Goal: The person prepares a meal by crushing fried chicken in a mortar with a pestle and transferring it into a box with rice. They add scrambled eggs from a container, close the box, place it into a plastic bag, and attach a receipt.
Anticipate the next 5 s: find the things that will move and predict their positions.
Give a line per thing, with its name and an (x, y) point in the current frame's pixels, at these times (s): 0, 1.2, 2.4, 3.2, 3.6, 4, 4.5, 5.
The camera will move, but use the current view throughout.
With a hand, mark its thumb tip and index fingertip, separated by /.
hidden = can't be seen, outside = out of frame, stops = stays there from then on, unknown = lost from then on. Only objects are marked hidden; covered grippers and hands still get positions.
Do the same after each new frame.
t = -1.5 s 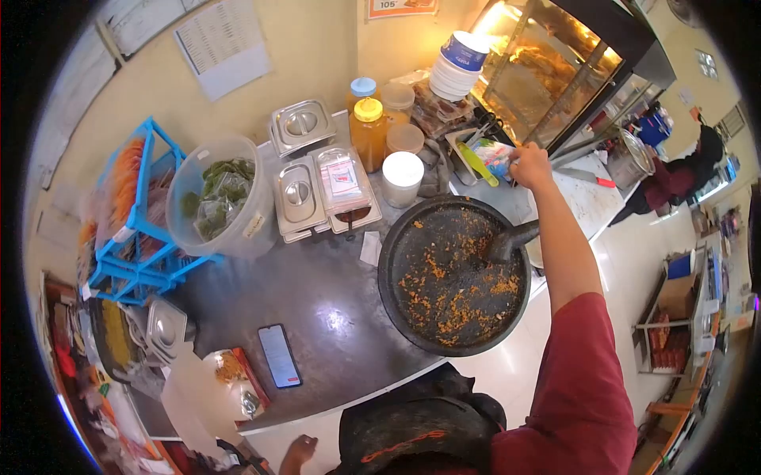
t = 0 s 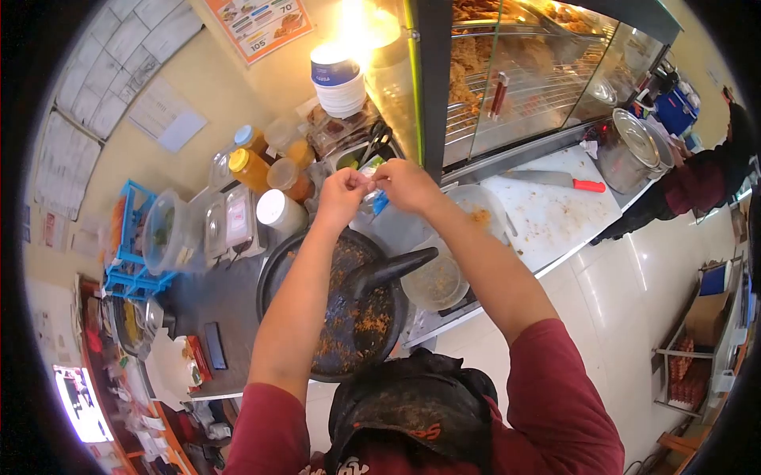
clear plastic glove: (369, 178) (367, 179) (394, 251) (419, 268) (421, 279) (425, 267) (424, 257) (400, 285)
left hand: (366, 185)/(366, 183) (368, 186)/(362, 184) (392, 279)/(369, 252) (386, 273)/(393, 274) (382, 270)/(387, 279) (387, 279)/(391, 289) (382, 287)/(390, 280) (374, 295)/(379, 298)
right hand: (377, 182)/(377, 179) (370, 177)/(375, 176) (389, 192)/(407, 187) (454, 253)/(450, 235) (460, 283)/(448, 278) (451, 261)/(472, 238) (414, 299)/(422, 283) (402, 314)/(408, 305)

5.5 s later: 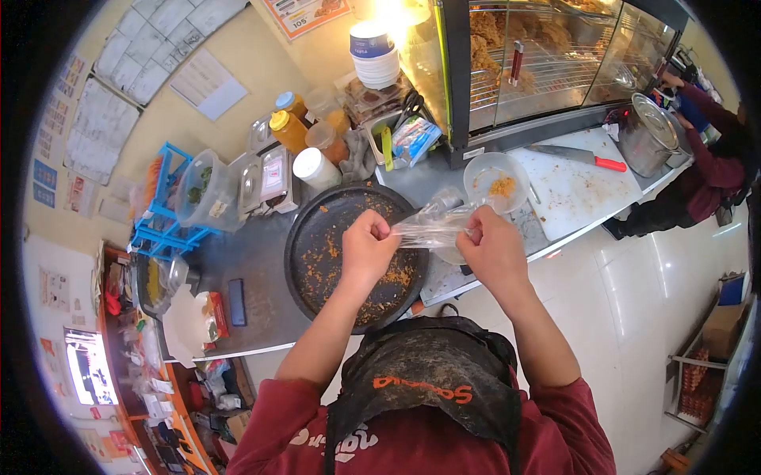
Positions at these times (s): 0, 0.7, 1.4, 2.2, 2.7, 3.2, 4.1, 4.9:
crushed fried chicken piece: hidden hidden hidden hidden hidden hidden (514, 97) (338, 241)
sliding glass door with red handle: (516, 64) (516, 64) (516, 64) (516, 64) (537, 63) (583, 61) (583, 61) hidden
clear plastic glove: (434, 226) (486, 185) (489, 195) (514, 176) hidden hidden hidden hidden
left hand: (402, 231)/(390, 236) (480, 239)/(478, 235) (467, 197)/(455, 194) (524, 237)/(525, 225) (379, 297)/(371, 297) (338, 382)/(333, 392) (329, 409)/(329, 416) (293, 362)/(295, 370)
right hand: (457, 236)/(464, 229) (494, 197)/(482, 185) (510, 161)/(457, 173) (566, 152)/(515, 122) (524, 75)/(535, 75) (509, 81)/(514, 68) (485, 87)/(488, 78) (360, 257)/(344, 216)

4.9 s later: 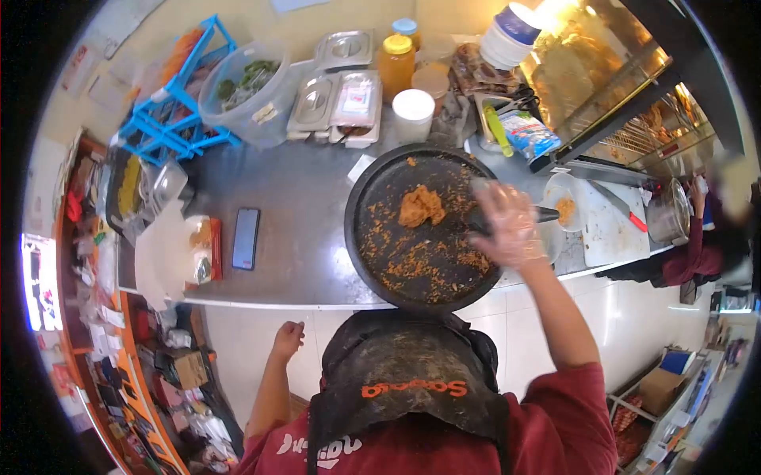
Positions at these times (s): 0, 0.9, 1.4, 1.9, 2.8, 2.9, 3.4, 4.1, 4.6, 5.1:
black stone pestle: (487, 220) (458, 195) (442, 223) (435, 219) (423, 188) (428, 203) (430, 195) (409, 209) (398, 204) (445, 188)
left hand: (303, 325)/(301, 333) (299, 363)/(302, 371) (300, 373)/(300, 383) (299, 365)/(297, 374) (311, 375)/(310, 382) (313, 375)/(313, 383) (316, 374)/(322, 377) (319, 376)/(323, 379) (319, 369)/(322, 372) (321, 379)/(324, 382)
right hand: (475, 237)/(478, 190) (418, 220)/(461, 204) (414, 233)/(456, 228) (406, 225)/(435, 240) (391, 207)/(437, 211) (409, 208)/(447, 209) (412, 208)/(452, 206) (397, 216)/(434, 216) (384, 220)/(424, 218) (436, 190)/(470, 211)

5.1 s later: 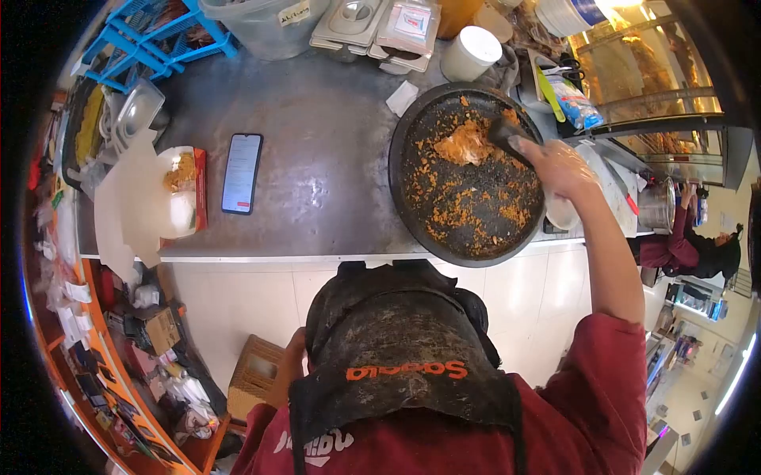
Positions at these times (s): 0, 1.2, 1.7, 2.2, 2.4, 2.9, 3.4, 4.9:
black stone pestle: (514, 140) (489, 138) (465, 147) (460, 138) (513, 141) (513, 206) (494, 223) (494, 223)
left hand: (317, 333)/(319, 335) (315, 321)/(317, 323) (317, 317)/(319, 319) (321, 313)/(323, 316) (321, 315)/(324, 319) (322, 325)/(319, 330) (321, 325)/(322, 332) (311, 341)/(313, 348)
right hand: (519, 143)/(537, 170) (500, 150)/(521, 167) (484, 153)/(495, 177) (479, 151)/(490, 171) (514, 158)/(524, 182) (523, 222)/(542, 208) (510, 196)/(523, 182) (494, 122)/(503, 107)

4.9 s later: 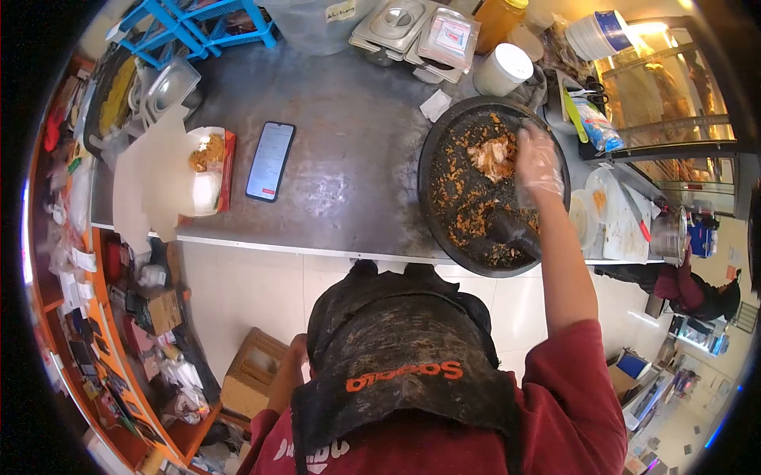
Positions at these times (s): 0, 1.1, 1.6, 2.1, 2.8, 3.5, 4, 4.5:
crushed fried chicken piece: (496, 158) (539, 151) (513, 155) (516, 154) (500, 161) (484, 167) stops
red and white meal box with rice: (206, 171) (206, 171) (206, 171) (206, 171) (206, 171) (211, 188) (209, 178) (203, 179)
red and white meal box with rice: (128, 194) (128, 194) (128, 194) (128, 194) (135, 191) (146, 190) stops
left hand: (317, 338)/(318, 345) (293, 316)/(291, 329) (291, 327)/(289, 341) (187, 278)/(196, 285) (133, 190)/(133, 188) (212, 149)/(213, 146) (198, 149)/(202, 146) (195, 150)/(199, 145)
right hand: (522, 136)/(531, 123) (546, 144)/(549, 140) (516, 140)/(523, 132) (507, 149)/(514, 139) (430, 182)/(438, 184) (229, 164)/(233, 149) (209, 180)/(218, 170) (206, 177)/(216, 155)

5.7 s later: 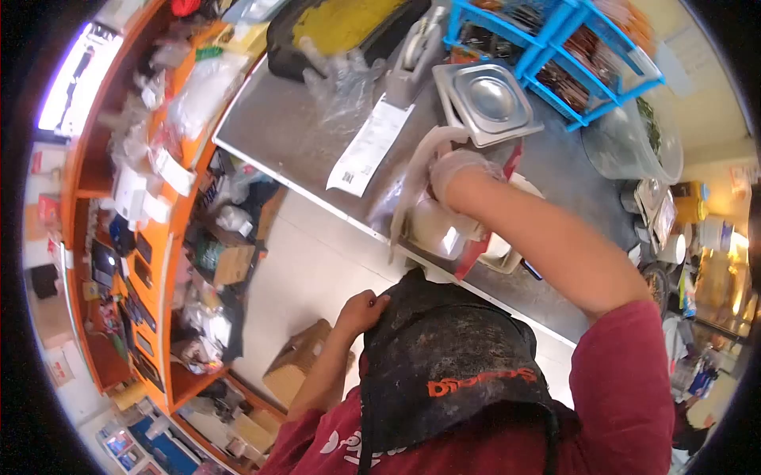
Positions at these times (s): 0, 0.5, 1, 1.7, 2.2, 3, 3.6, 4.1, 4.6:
fried chicken piece: hidden hidden (441, 197) (645, 316) (696, 358) (709, 324) (728, 324) hidden hidden
left hand: (387, 299)/(373, 308) (378, 330)/(375, 334) (375, 327)/(372, 328) (373, 311)/(361, 309) (554, 317)/(540, 309) (612, 320)/(600, 314) (605, 332)/(593, 328) (507, 372)/(492, 374) (455, 368)/(444, 372)
right hand: (440, 187)/(444, 170) (453, 209)/(442, 188) (449, 203)/(436, 196) (628, 336)/(637, 305) (692, 356)/(697, 350) (709, 325)/(712, 322) (723, 328)/(725, 326) (708, 350)/(711, 349) (641, 328)/(652, 303)

